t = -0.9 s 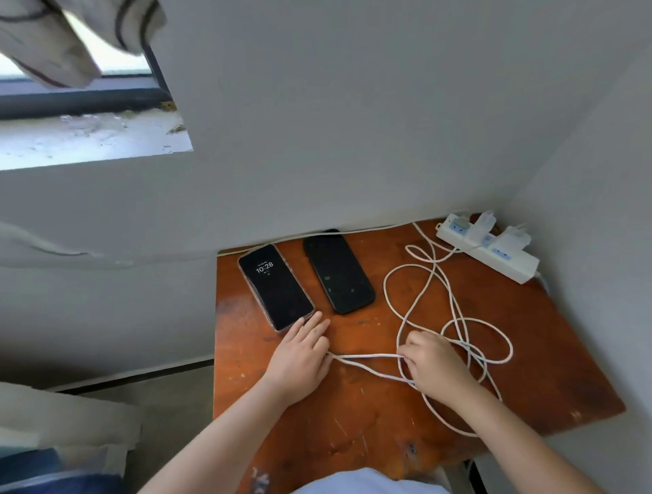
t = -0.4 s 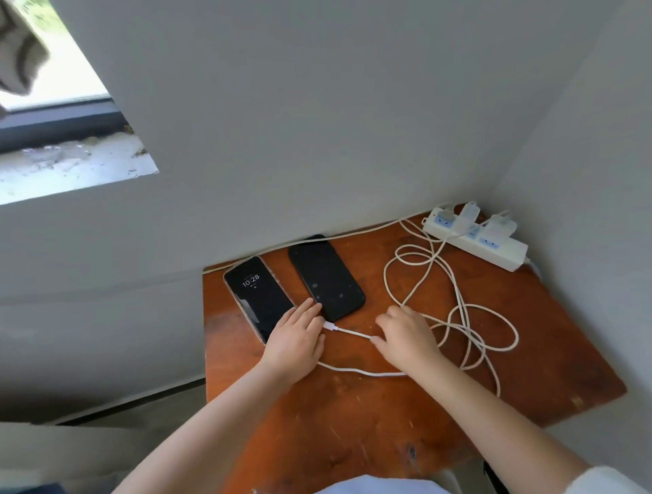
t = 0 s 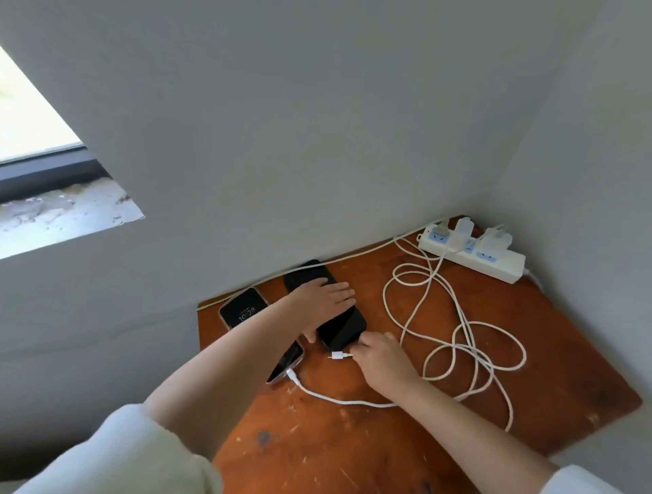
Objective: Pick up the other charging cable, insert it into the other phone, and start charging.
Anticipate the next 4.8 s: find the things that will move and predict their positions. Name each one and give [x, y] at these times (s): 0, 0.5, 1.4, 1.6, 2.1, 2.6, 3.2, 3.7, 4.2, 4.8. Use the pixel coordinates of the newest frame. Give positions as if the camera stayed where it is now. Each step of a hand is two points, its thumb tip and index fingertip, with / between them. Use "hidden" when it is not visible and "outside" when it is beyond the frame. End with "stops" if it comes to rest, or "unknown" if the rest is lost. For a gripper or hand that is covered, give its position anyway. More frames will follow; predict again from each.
phone in black case: [334, 319] [347, 307] [328, 357] [329, 359] [336, 359] [338, 361] [335, 363] [346, 328] [331, 302] [330, 302]
white charging cable: [346, 355] [391, 320] [364, 354] [367, 354] [371, 358] [373, 359] [374, 360] [389, 359] [370, 363] [370, 363]
left hand: [314, 335]/[356, 295] [344, 332]/[364, 273] [340, 393]/[336, 308] [343, 393]/[337, 310] [351, 392]/[345, 309] [354, 393]/[347, 311] [352, 393]/[349, 308] [338, 343]/[375, 292] [355, 314]/[358, 306] [276, 364]/[256, 333]
right hand: [366, 381]/[363, 377] [391, 325]/[390, 326] [375, 354]/[372, 356] [379, 354]/[377, 356] [384, 363]/[383, 362] [383, 357]/[381, 360] [382, 361]/[380, 362] [400, 368]/[397, 372] [383, 366]/[385, 371] [369, 376]/[370, 339]

